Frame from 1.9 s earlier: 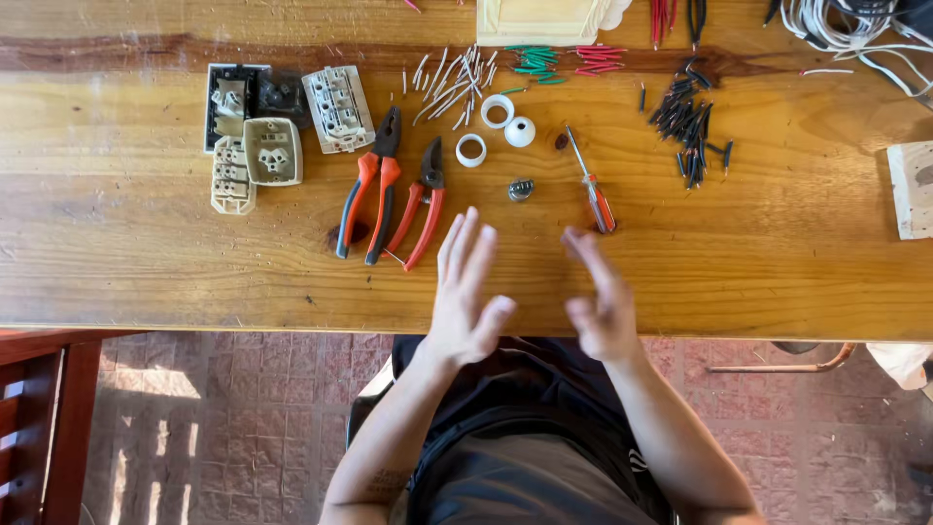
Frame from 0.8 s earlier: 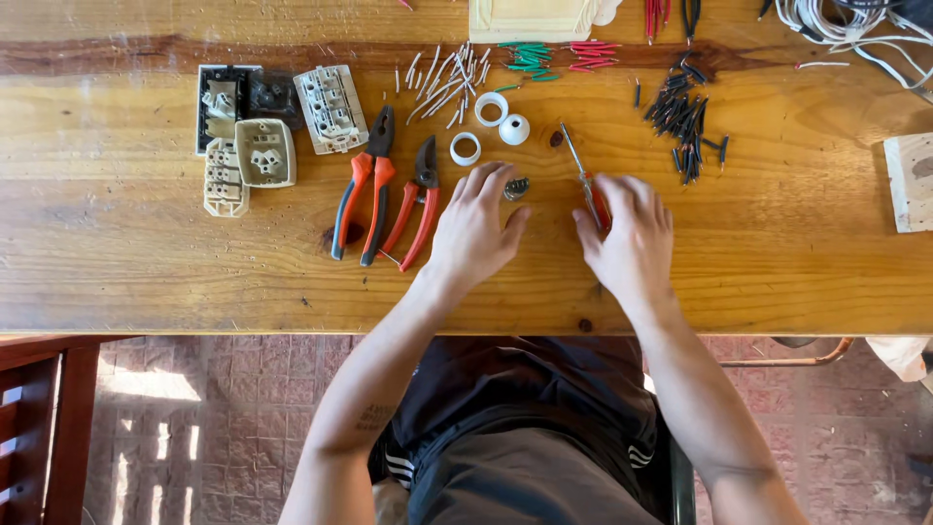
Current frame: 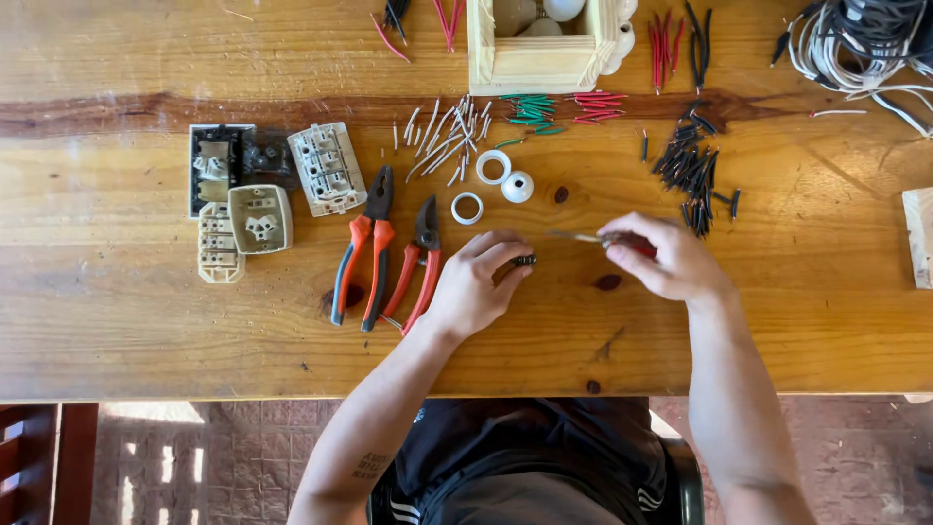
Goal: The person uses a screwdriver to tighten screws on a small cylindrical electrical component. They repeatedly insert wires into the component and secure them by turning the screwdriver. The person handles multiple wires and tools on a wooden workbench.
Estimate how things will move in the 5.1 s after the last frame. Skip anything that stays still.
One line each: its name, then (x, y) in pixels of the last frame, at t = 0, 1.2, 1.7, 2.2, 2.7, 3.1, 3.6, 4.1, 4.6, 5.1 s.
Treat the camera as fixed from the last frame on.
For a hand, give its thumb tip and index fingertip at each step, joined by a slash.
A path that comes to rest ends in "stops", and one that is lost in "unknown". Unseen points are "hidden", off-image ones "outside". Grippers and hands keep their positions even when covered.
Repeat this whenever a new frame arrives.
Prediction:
red-handled screwdriver: (606, 241) (597, 250) (596, 255) (592, 258) (588, 257) (586, 260) (596, 258) (616, 241) (588, 286) (578, 292)
left hand: (526, 267)/(532, 250) (529, 266)/(529, 254) (532, 266)/(530, 255) (532, 266)/(530, 253) (530, 267)/(530, 255) (531, 267)/(531, 255) (536, 276)/(525, 236) (539, 289)/(531, 244) stops
right hand: (614, 249)/(600, 235) (597, 259)/(589, 244) (600, 269)/(594, 248) (592, 272)/(586, 256) (586, 262)/(586, 258) (571, 256)/(595, 279) (602, 251)/(602, 271) (627, 251)/(651, 224) (627, 311)/(637, 289) (616, 319)/(627, 295)

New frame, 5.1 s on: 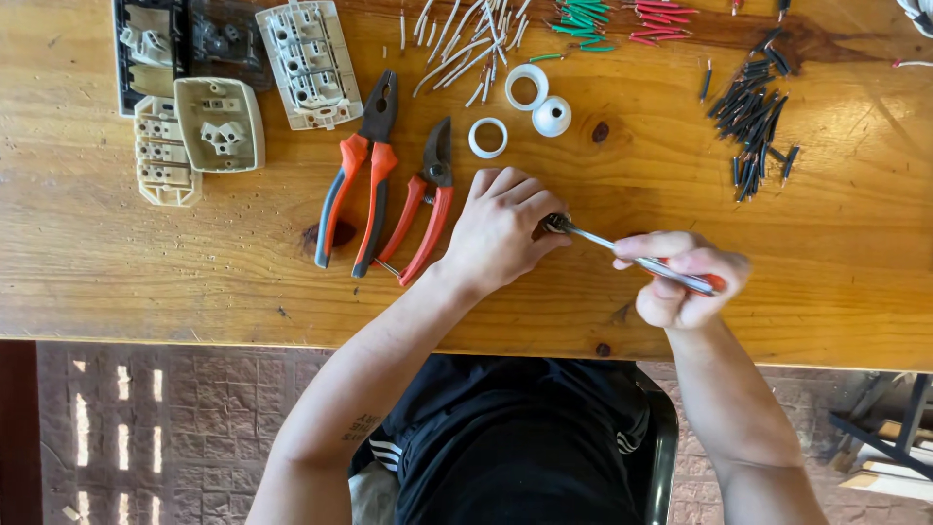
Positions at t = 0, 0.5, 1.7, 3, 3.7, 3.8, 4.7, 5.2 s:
red-handled screwdriver: (639, 258) (632, 256) (647, 267) (654, 247) (644, 241) stops
left hand: (566, 243)/(555, 213) (565, 243)/(556, 213) (567, 241)/(561, 209) (571, 233)/(576, 217) stops
right hand: (669, 291)/(683, 264) (661, 288)/(674, 262) (667, 291)/(705, 277) (646, 254)/(653, 240) (649, 251)/(651, 232) (651, 245)/(648, 229) (648, 257)/(653, 238) (644, 249)/(644, 242)

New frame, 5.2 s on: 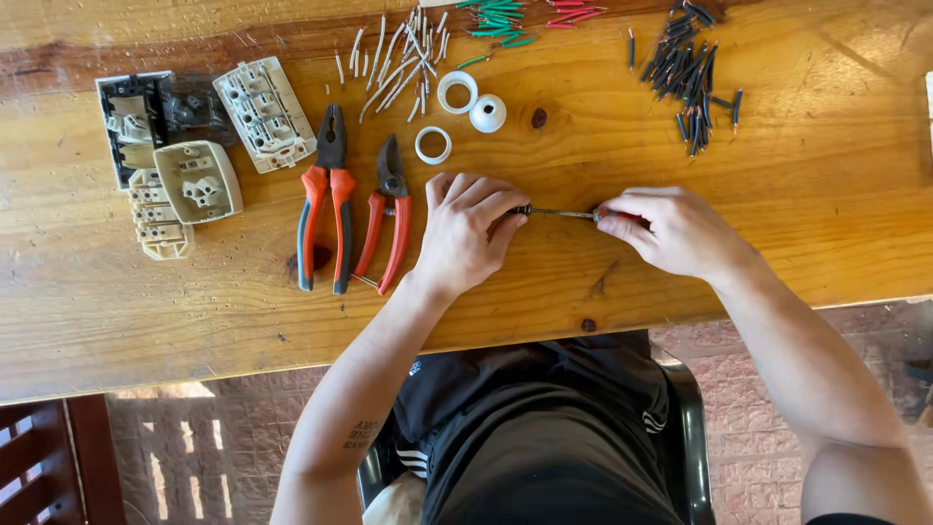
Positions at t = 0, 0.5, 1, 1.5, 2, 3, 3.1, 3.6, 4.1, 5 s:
red-handled screwdriver: (596, 216) (630, 182) (630, 193) (574, 209) (574, 226) (587, 233) (584, 232) (569, 209) (560, 221) (582, 234)
left hand: (523, 216)/(523, 204) (518, 232)/(518, 177) (521, 233)/(518, 198) stops
right hand: (600, 220)/(601, 213) (642, 200)/(660, 171) (662, 204)/(662, 176) (586, 227)/(593, 196) (563, 226)/(594, 211) (580, 249)/(595, 229) (573, 251)/(591, 228) (554, 215)/(565, 198) (547, 241)/(552, 212) (568, 253)/(572, 232)

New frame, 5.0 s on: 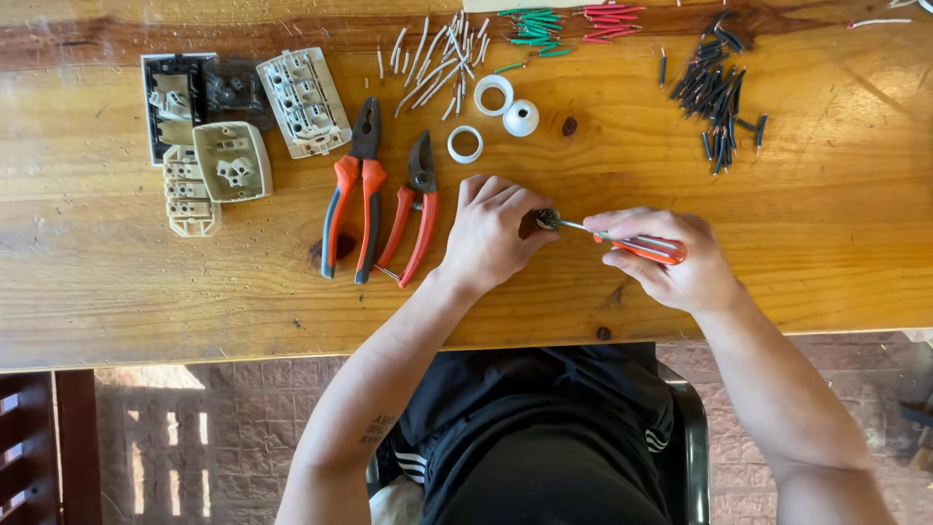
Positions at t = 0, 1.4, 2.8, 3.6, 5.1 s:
red-handled screwdriver: (615, 238) (652, 218) (623, 246) (622, 236) (620, 234)
left hand: (552, 238)/(546, 202) (557, 245)/(565, 212) (548, 231)/(549, 222) stops
right hand: (599, 255)/(605, 235) (653, 229)/(682, 216) (624, 252)/(621, 232) (620, 243)/(616, 227) (637, 238)/(616, 225)

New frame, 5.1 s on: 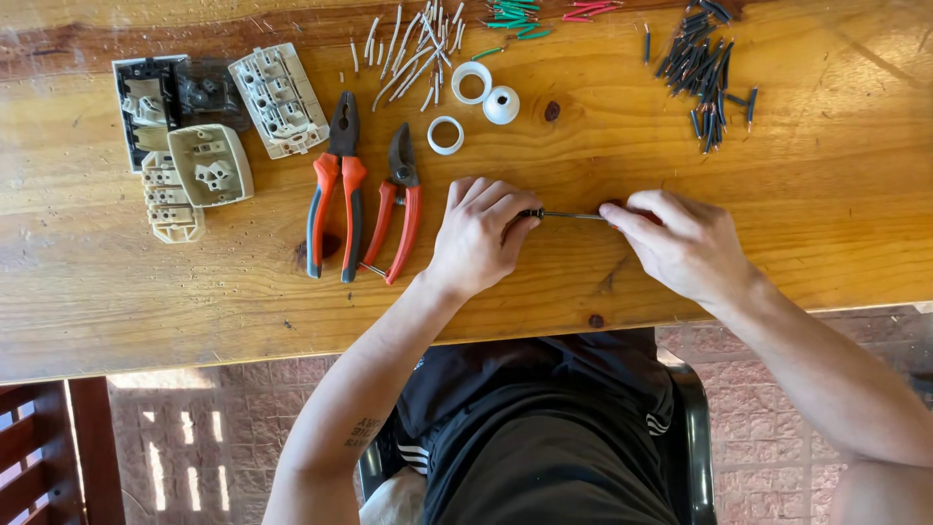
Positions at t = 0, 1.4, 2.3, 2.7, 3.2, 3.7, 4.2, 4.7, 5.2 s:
red-handled screwdriver: (611, 217) (610, 212) (609, 213) (611, 209) (629, 181) (628, 183) (624, 181) (620, 172) (620, 173)
small dark cylindrical electrical component: (531, 214) (533, 211) (533, 212) (535, 212) (533, 210) (534, 218) (543, 199) (528, 191) (530, 191)
left hand: (535, 218)/(536, 208) (542, 216)/(538, 204) (543, 215)/(538, 204) (544, 216)/(539, 205) (533, 226)/(540, 194) (537, 228)/(542, 205) (540, 218)/(548, 217) (533, 207)/(518, 201) (530, 206)/(528, 200)
right hand: (628, 220)/(606, 208) (626, 220)/(623, 203) (621, 230)/(630, 202) (618, 227)/(620, 200) (634, 191)/(638, 168) (633, 201)/(639, 176) (624, 197)/(632, 173) (620, 186)/(630, 168) (620, 184)/(629, 164)

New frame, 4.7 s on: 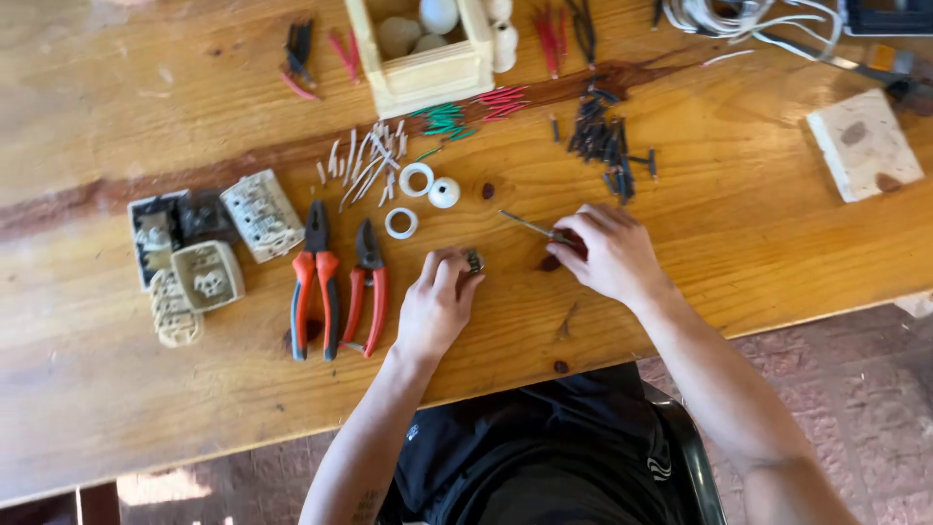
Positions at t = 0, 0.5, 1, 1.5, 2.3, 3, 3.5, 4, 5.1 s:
red-handled screwdriver: (551, 233) (550, 234) (550, 234) (551, 235) (550, 234) (550, 235) (546, 264) (542, 265) (546, 272)
left hand: (479, 274)/(464, 270) (476, 273)/(472, 268) (475, 273)/(472, 271) (479, 270)/(469, 274) (478, 273)/(468, 275) (476, 285)/(472, 250) (481, 286)/(477, 268) stops
right hand: (554, 245)/(558, 229) (553, 243)/(556, 226) (552, 244)/(556, 226) (552, 244)/(557, 225) (550, 243)/(555, 225) (553, 243)/(555, 225) (553, 269)/(544, 251) (547, 270)/(540, 252) (555, 283)/(552, 258)

